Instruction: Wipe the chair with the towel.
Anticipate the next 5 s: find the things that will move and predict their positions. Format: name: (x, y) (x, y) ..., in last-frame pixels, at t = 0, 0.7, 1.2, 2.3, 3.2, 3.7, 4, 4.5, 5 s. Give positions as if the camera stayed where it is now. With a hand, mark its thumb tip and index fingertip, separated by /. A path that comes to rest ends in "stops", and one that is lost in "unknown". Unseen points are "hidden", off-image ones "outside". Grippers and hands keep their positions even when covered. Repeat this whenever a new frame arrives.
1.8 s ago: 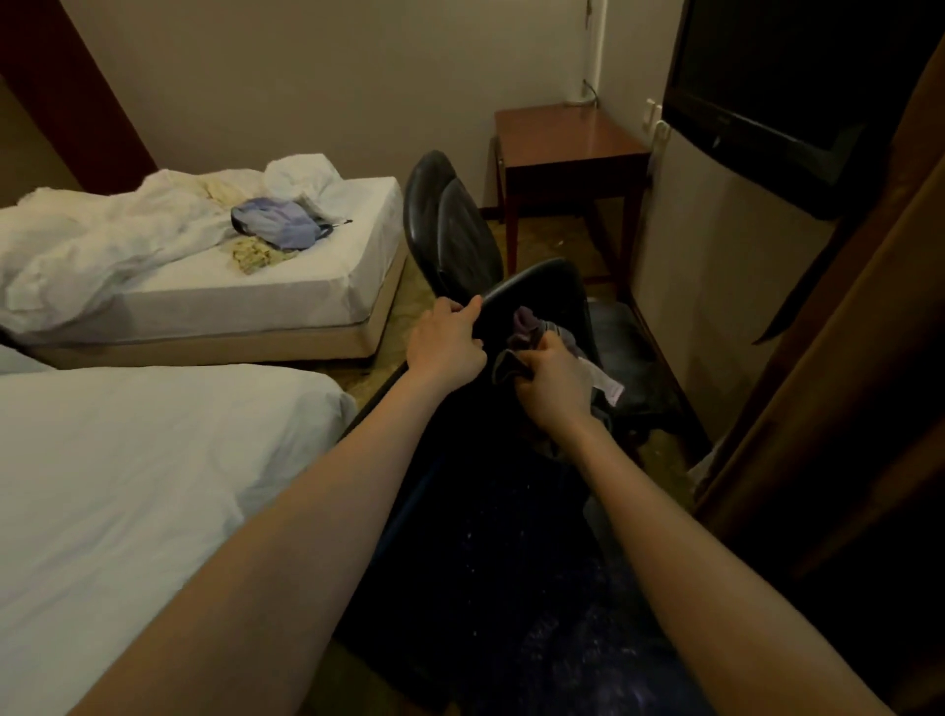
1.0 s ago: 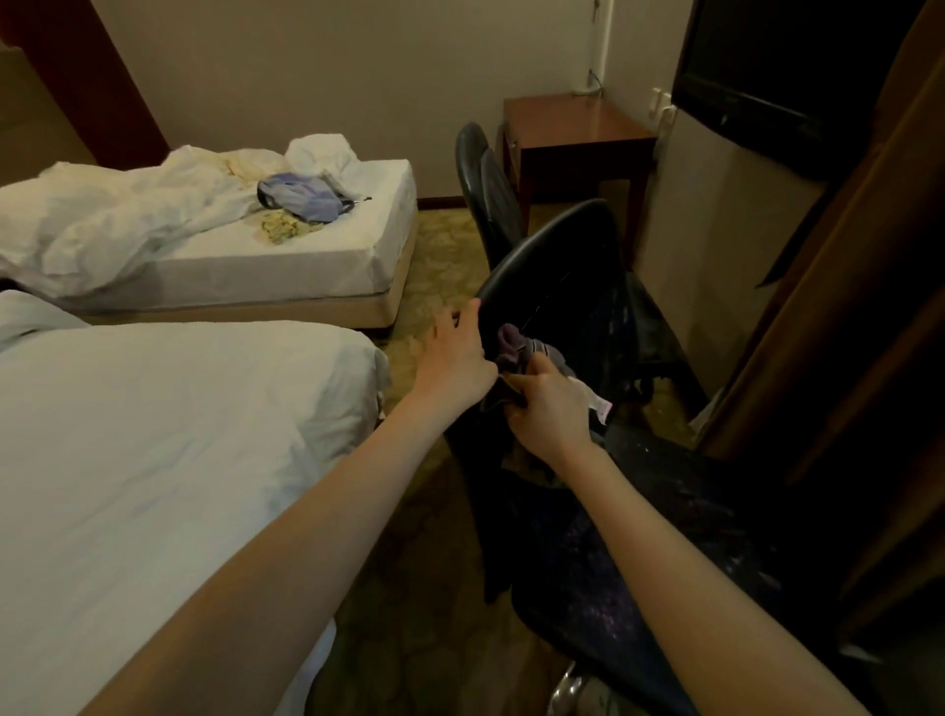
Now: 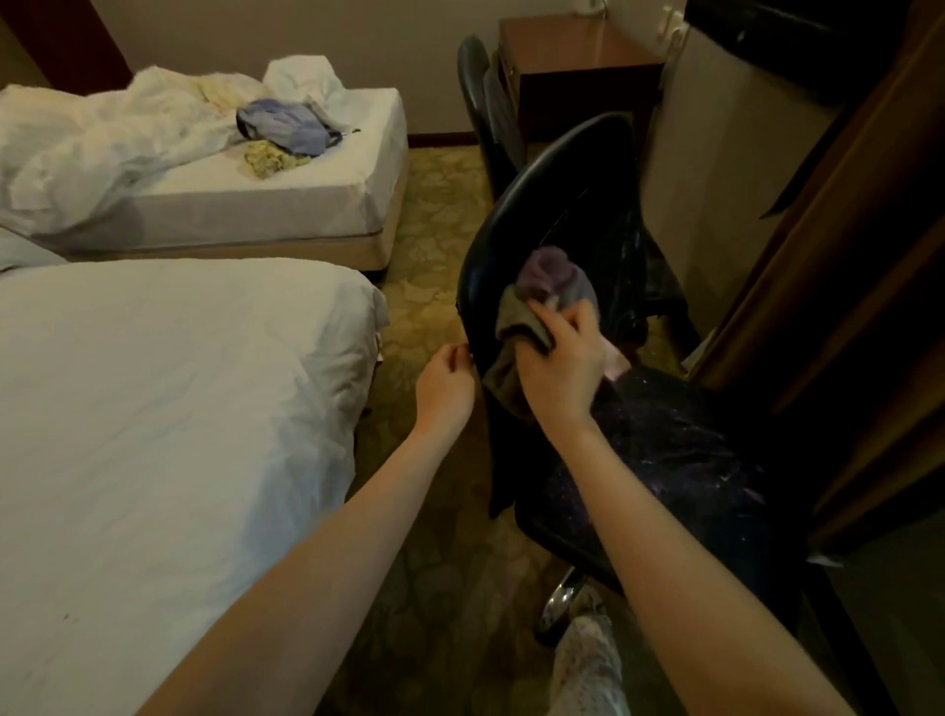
purple and grey-green towel: (540, 313) (577, 332) (573, 409) (580, 277) (642, 301) (620, 303) (648, 214) (659, 262) (647, 268)
black swivel chair with glitter stains: (598, 376) (594, 373) (592, 349) (603, 330) (617, 328) (610, 324) (610, 323) (619, 314) (625, 312)
left hand: (460, 345)/(478, 351) (505, 393)/(521, 379) (522, 342)/(528, 300) (539, 282)/(546, 251) (583, 242)/(597, 222) (601, 225)/(610, 203) (607, 212)/(614, 191) (618, 200)/(625, 173) (630, 196)/(633, 174)
right hand: (520, 335)/(527, 305) (572, 345)/(571, 329) (580, 387)/(579, 385) (572, 285)/(574, 277) (652, 282)/(651, 280) (626, 291)/(623, 283) (658, 197)/(650, 195) (671, 241)/(666, 235) (654, 254)/(650, 248)

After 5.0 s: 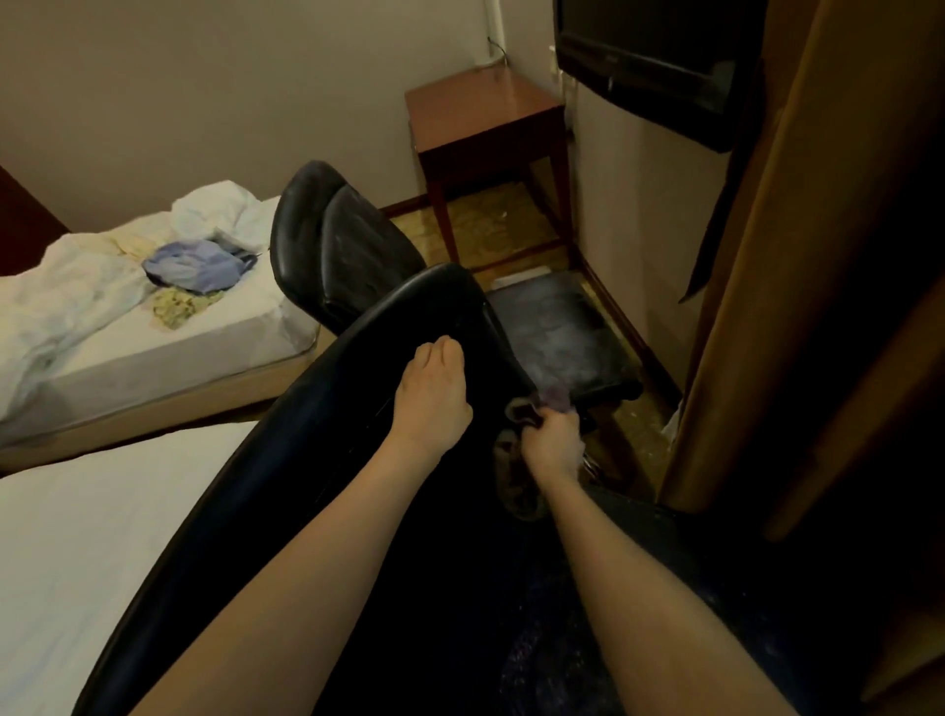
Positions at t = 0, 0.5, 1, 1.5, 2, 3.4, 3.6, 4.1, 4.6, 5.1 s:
purple and grey-green towel: (529, 440) (487, 312) (521, 338) (560, 445) (520, 451) (421, 554) (404, 554) (411, 566) outside outside
black swivel chair with glitter stains: (472, 576) (471, 554) (471, 554) (466, 552) (447, 591) (460, 692) (478, 707) outside (484, 691) (501, 696)
left hand: (455, 389)/(457, 352) (454, 378)/(463, 352) (454, 379)/(460, 360) (451, 382)/(451, 362) (455, 459)/(464, 433) outside outside outside outside outside
right hand: (531, 422)/(529, 406) (487, 312)/(485, 293) (518, 324)/(513, 301) (560, 432)/(563, 413) (512, 458)/(516, 423) (412, 581)/(394, 525) (404, 569)/(383, 520) (405, 588)/(389, 547) outside outside

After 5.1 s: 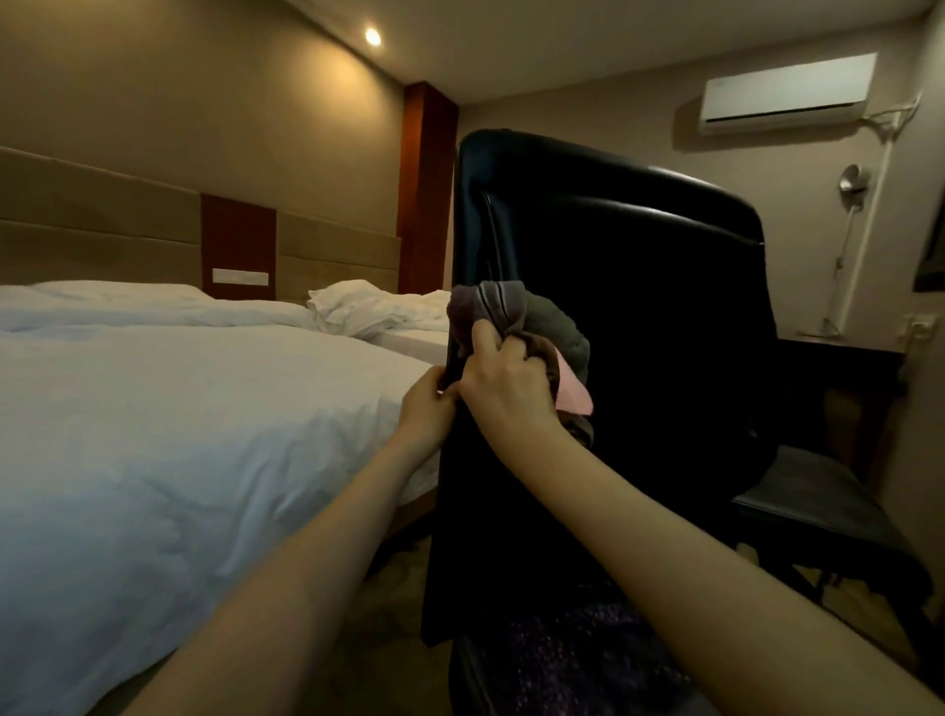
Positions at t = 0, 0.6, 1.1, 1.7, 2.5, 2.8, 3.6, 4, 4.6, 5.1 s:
purple and grey-green towel: (524, 337) (499, 413) (490, 587) (550, 379) (626, 343) (591, 402) (681, 397) (722, 441) (686, 447) (791, 344)
black swivel chair with glitter stains: (605, 502) (614, 510) (623, 486) (619, 515) (625, 506) (617, 516) (672, 499) (683, 507) (672, 508) (688, 504)
left hand: (458, 382)/(463, 382) (436, 409)/(455, 405) (452, 409)/(463, 390) (487, 378)/(492, 376) (516, 414)/(517, 388) (513, 411)/(518, 386) (585, 409)/(591, 380) (603, 435)/(591, 385) (596, 437)/(585, 378) (693, 423)/(701, 386)
right hand: (500, 382)/(498, 401) (450, 418)/(453, 392) (475, 617)/(472, 572) (528, 403)/(547, 349) (618, 353)/(636, 306) (572, 424)/(580, 380) (670, 425)/(667, 387) (718, 464)/(698, 432) (668, 452)/(641, 427) (782, 352)/(797, 310)

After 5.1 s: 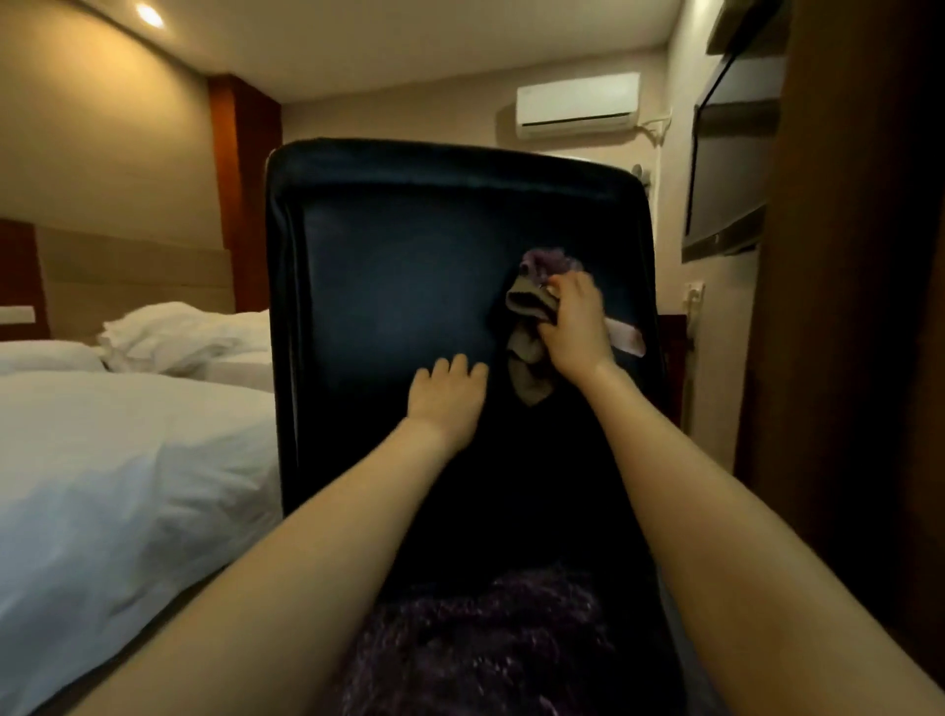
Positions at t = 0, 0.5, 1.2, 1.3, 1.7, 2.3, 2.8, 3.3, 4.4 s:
purple and grey-green towel: (549, 310) (536, 437) (595, 363) (593, 412) (660, 440) (644, 490) (614, 490) (437, 507) (544, 461)
left hand: (469, 405)/(474, 364) (450, 436)/(466, 388) (514, 445)/(533, 399) (523, 452)/(542, 408) (525, 439)/(543, 390) (508, 434)/(530, 396) (471, 460)/(485, 393) (296, 507)/(284, 466) (300, 510)/(291, 489)
right hand: (542, 319)/(551, 275) (526, 483)/(518, 435) (579, 404)/(575, 345) (579, 449)/(570, 391) (652, 461)/(635, 413) (627, 508)/(630, 448) (626, 466)/(648, 459) (453, 481)/(486, 460) (546, 429)/(570, 408)

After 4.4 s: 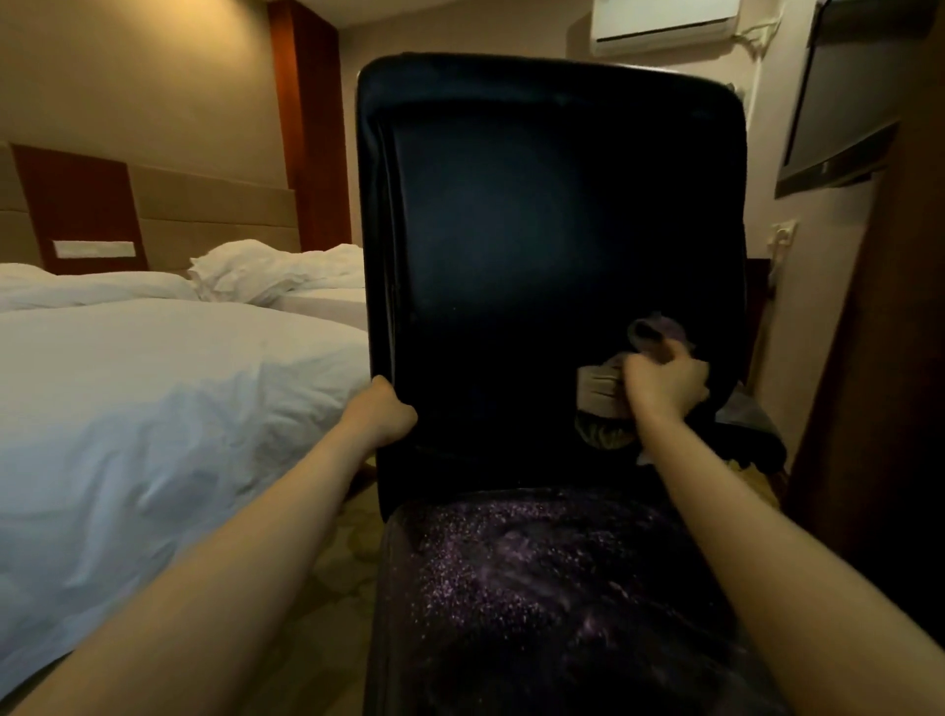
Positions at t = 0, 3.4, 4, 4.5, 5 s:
purple and grey-green towel: (623, 387) (516, 446) (403, 463) (472, 444) (361, 466)
left hand: (401, 414)/(389, 398) (386, 438)/(392, 416) (381, 440)/(391, 405) (382, 454)/(393, 423) (351, 425)/(342, 397)
right hand: (629, 355)/(653, 338) (543, 438)/(558, 451) (412, 426)/(421, 443) (507, 439)/(520, 456) (388, 435)/(386, 439)

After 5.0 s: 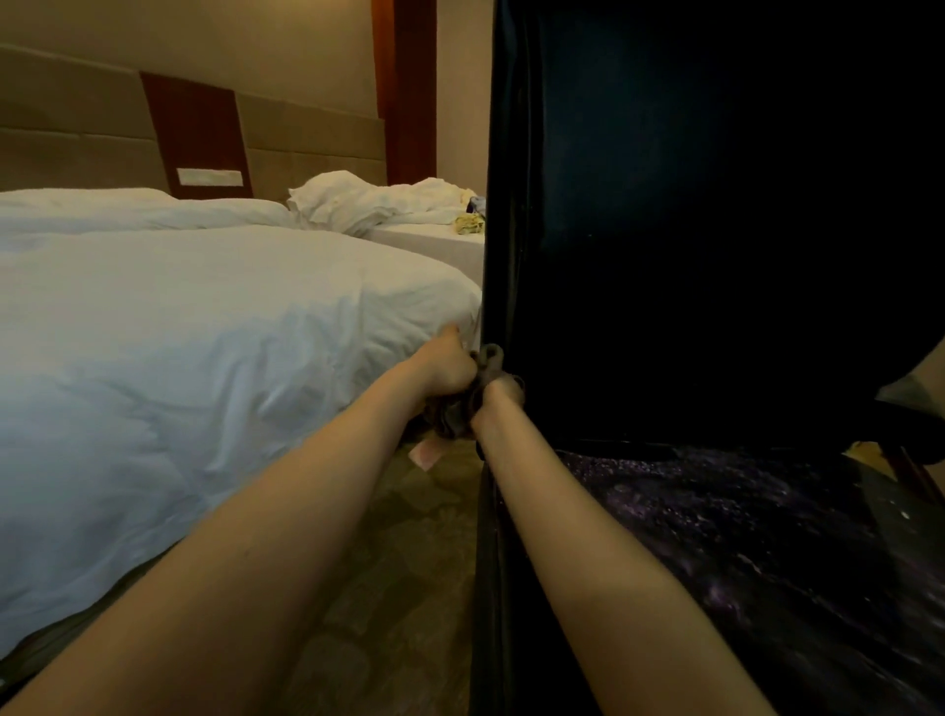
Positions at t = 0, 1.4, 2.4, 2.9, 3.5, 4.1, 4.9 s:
purple and grey-green towel: (465, 399) (591, 402) (741, 409) (763, 407) (788, 405) (755, 433) (805, 519)
black swivel chair with glitter stains: (694, 362) (685, 363) (667, 378) (655, 375) (653, 372) (670, 381) (704, 394)
left hand: (465, 355)/(453, 327) (591, 372)/(603, 349) (656, 363)/(663, 342) (651, 364)/(664, 341) (642, 374)/(662, 343) (622, 372)/(637, 357) (600, 501)/(630, 501)
right hand: (495, 370)/(490, 374) (617, 390)/(615, 392) (791, 412)/(767, 413) unknown

